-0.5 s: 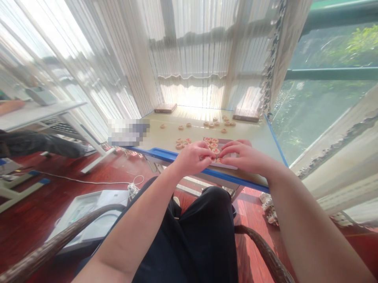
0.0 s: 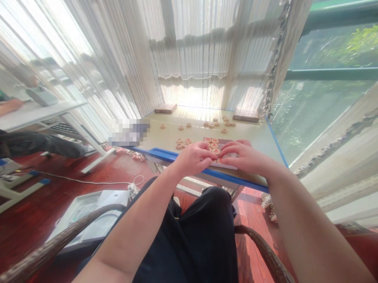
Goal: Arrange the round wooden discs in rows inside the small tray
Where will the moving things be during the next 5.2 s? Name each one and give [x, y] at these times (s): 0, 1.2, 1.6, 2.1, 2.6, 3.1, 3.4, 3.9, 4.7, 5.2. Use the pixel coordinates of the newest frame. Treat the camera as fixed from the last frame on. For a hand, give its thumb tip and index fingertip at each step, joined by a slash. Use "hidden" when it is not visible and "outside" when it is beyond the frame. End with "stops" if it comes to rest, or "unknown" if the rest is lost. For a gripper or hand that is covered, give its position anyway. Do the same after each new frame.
left hand: [210, 158]/[218, 159] [210, 157]/[217, 159] [210, 158]/[216, 159] [210, 158]/[216, 159] [210, 157]/[217, 159] [211, 158]/[212, 157] [211, 158]/[212, 157] [210, 157]/[214, 158] [197, 139]/[196, 138] [197, 144]/[200, 139]

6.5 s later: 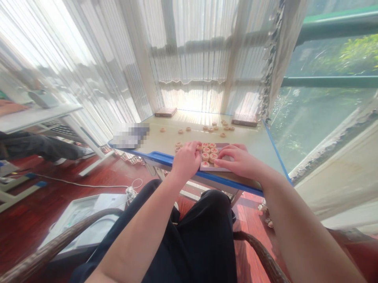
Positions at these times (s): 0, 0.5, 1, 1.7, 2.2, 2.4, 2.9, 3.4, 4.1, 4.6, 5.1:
left hand: [197, 152]/[202, 145] [197, 152]/[202, 146] [197, 152]/[202, 146] [198, 152]/[201, 146] [198, 151]/[201, 146] [197, 148]/[200, 145] [200, 146]/[202, 151] [203, 154]/[206, 159] [202, 153]/[204, 159] [204, 155]/[202, 161] [203, 154]/[200, 162]
right hand: [214, 161]/[218, 165] [223, 161]/[219, 164] [221, 162]/[220, 165] [219, 162]/[217, 164] [217, 163]/[216, 166] [218, 164]/[216, 167] [219, 156]/[217, 158] [205, 162]/[200, 156] [211, 164]/[212, 168] [216, 165]/[207, 170] [232, 148]/[225, 151]

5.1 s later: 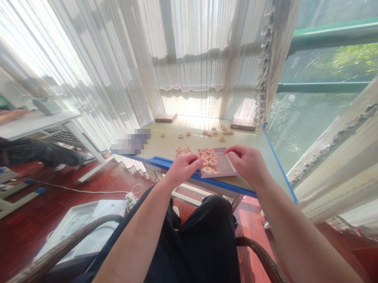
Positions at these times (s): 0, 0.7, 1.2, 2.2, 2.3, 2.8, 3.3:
round wooden disc with red character: hidden hidden hidden [211, 167] [209, 165] [226, 158] [223, 163]
left hand: [203, 159]/[200, 167] [189, 147]/[187, 144] [190, 147]/[191, 146] [212, 172]/[212, 162] [210, 171]/[209, 163] [206, 174]/[196, 156] [197, 181]/[197, 157]
right hand: [231, 152]/[225, 155] [228, 154]/[224, 157] [229, 154]/[226, 157] [213, 162]/[209, 163] [210, 164]/[207, 163] [225, 155]/[224, 155] [223, 160]/[221, 160]

